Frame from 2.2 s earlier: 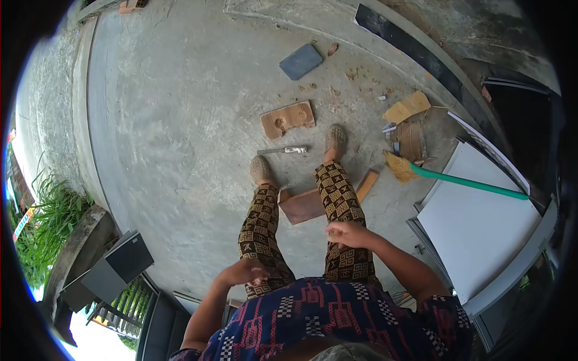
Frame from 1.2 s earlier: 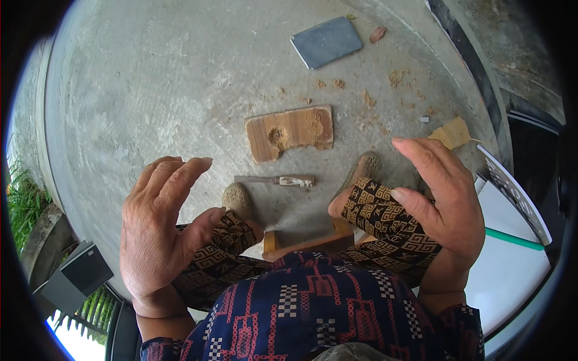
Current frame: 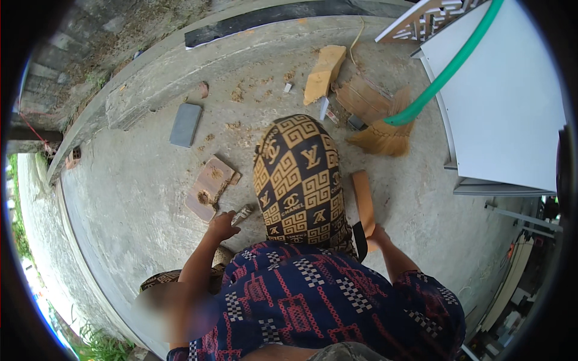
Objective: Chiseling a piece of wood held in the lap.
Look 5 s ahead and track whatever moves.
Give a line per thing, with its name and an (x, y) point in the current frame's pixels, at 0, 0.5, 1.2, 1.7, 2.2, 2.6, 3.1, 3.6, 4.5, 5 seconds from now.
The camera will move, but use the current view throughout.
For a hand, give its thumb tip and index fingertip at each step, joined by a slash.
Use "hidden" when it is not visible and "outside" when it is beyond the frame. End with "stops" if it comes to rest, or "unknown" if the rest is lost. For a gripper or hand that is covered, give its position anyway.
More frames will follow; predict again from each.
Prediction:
metal chisel with worn handle: (239, 218) (233, 222) (211, 217) (177, 167) (185, 167) (190, 165) (189, 167) (190, 166) (188, 167) (176, 179)
long curved wooden club: (364, 203) (359, 192) outside (85, 165) (137, 150) (134, 161) (158, 183) (155, 183) (130, 180) (169, 169)
left hand: (239, 229)/(234, 213) (250, 219)/(250, 209) (218, 214)/(213, 208) (187, 172)/(177, 165) (195, 167)/(185, 157) (199, 168)/(190, 154) (200, 168)/(195, 159) (201, 168)/(195, 156) (200, 168)/(194, 163) (187, 172)/(181, 170)
right hand: (359, 238)/(377, 225) (387, 217)/(391, 213) (418, 24)/outside (218, 107)/(192, 93) (203, 160)/(197, 118) (205, 183)/(195, 132) (228, 191)/(215, 156) (230, 189)/(216, 158) (210, 203)/(197, 162) (215, 184)/(215, 160)

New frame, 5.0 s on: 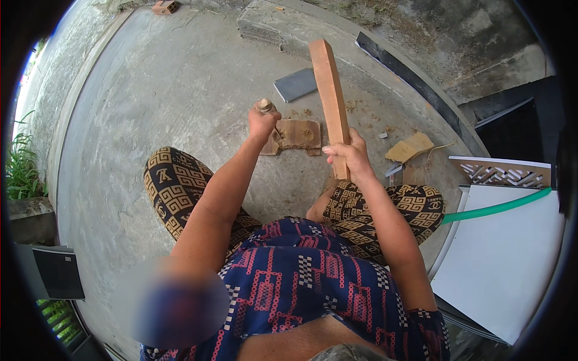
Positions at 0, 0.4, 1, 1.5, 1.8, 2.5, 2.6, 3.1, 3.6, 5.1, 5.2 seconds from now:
metal chisel with worn handle: (267, 111) (287, 115) (289, 116) (296, 119) (295, 119) (293, 119) (291, 121) (288, 116) (283, 118) stops
long curved wooden club: (332, 106) (339, 97) (358, 77) (356, 76) (336, 86) (313, 120) (308, 120) (336, 115) (305, 122) (334, 108) (333, 102)
left hand: (281, 116)/(278, 110) (296, 124)/(294, 117) (297, 127)/(296, 119) (301, 131)/(300, 122) (301, 132)/(300, 123) (302, 130)/(304, 120) (303, 130)/(304, 120) (295, 127)/(294, 119) (297, 127)/(298, 119) (288, 126)/(286, 120) (288, 128)/(287, 122)
right hand: (326, 148)/(334, 133) (335, 145)/(342, 126) (343, 157)/(359, 116) (340, 163)/(357, 129) (334, 162)/(347, 133) (328, 174)/(344, 147) (324, 178)/(335, 154) (331, 163)/(339, 145) (321, 176)/(335, 153) (328, 161)/(337, 141) (326, 163)/(337, 139)

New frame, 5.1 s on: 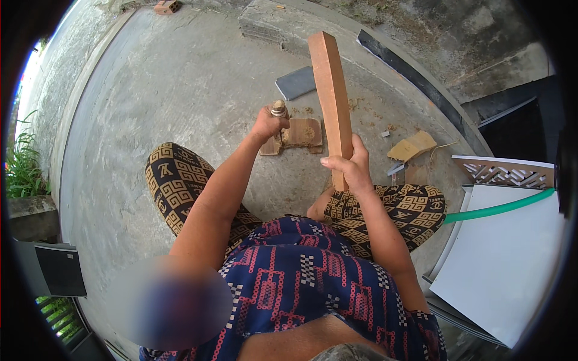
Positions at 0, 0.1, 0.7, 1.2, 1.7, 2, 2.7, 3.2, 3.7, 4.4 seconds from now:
metal chisel with worn handle: (279, 113) (283, 115) (278, 115) (275, 114) (257, 116) (270, 115) (274, 119) stops
long curved wooden club: (333, 106) (332, 99) (300, 91) (305, 86) (305, 113) (317, 102) (294, 119) (290, 120) (300, 126) (313, 104)
left hand: (288, 124)/(286, 118) (289, 126)/(288, 120) (288, 125)/(290, 115) (285, 124)/(285, 117) (270, 116)/(268, 112) (281, 122)/(279, 114) (293, 127)/(293, 117) (292, 121)/(293, 114) (291, 126)/(290, 117) (286, 126)/(285, 118)
right hand: (327, 159)/(337, 138) (325, 161)/(337, 137) (309, 171)/(330, 131) (308, 172)/(328, 136) (313, 170)/(324, 141) (320, 165)/(333, 132) (318, 176)/(330, 141) (314, 178)/(326, 144) (314, 180)/(326, 157) (314, 171)/(328, 138)

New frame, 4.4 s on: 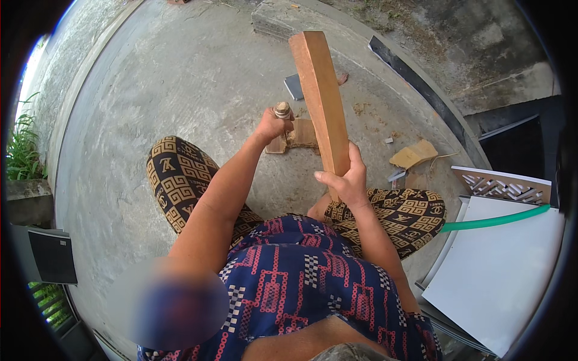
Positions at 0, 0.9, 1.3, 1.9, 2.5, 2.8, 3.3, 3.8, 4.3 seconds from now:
metal chisel with worn handle: (283, 115) (287, 114) (284, 116) (279, 113) (301, 121) (299, 116) (300, 118) (292, 110) (283, 103)
long curved wooden club: (324, 106) (337, 91) (329, 79) (327, 117) (359, 104) (328, 122) (321, 120) (311, 131) (339, 124)
left hand: (293, 126)/(292, 117) (297, 125)/(296, 118) (293, 125)/(294, 117) (290, 126)/(290, 117) (304, 134)/(306, 124) (302, 131)/(305, 120) (303, 132)/(304, 120) (304, 126)/(304, 119) (299, 115)/(292, 109)
right hand: (321, 173)/(336, 141) (320, 174)/(344, 140) (318, 173)/(343, 133) (321, 172)/(334, 148) (332, 183)/(356, 150) (327, 184)/(340, 157) (324, 184)/(337, 154) (321, 186)/(335, 160) (330, 173)/(340, 156)

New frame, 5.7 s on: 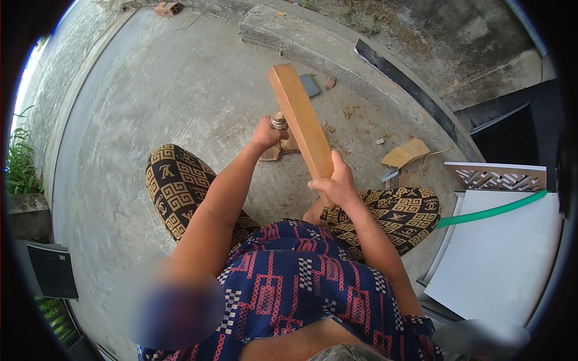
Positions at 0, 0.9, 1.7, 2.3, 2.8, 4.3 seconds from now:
metal chisel with worn handle: (279, 124) (255, 123) (275, 123) (274, 124) (273, 124) hidden
long curved wooden club: (303, 128) (324, 124) (296, 122) (292, 131) (296, 132) (305, 138)
left hand: (289, 136)/(288, 127) (271, 120)/(265, 116) (290, 133)/(287, 125) (291, 129)/(291, 119) (288, 132)/(287, 125) (301, 130)/(296, 121)
right hand: (316, 182)/(327, 153) (322, 174)/(329, 152) (314, 181)/(329, 151) (313, 186)/(325, 161) (314, 183)/(327, 159) (311, 192)/(322, 166)

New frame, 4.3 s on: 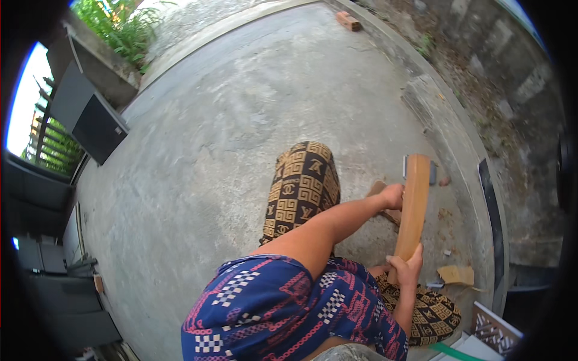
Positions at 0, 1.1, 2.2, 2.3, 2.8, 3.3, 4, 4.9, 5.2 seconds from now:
long curved wooden club: (413, 213) (416, 208) (415, 209) (415, 209) (415, 208) (418, 211) (432, 203) (427, 213) (477, 198)
right hand: (388, 256)/(408, 242) (396, 250)/(411, 236) (391, 250)/(413, 237) (392, 249)/(412, 238) (392, 250)/(412, 236) (404, 251)/(427, 237) (407, 254)/(428, 236) (404, 251)/(417, 240) (419, 250)/(445, 234)

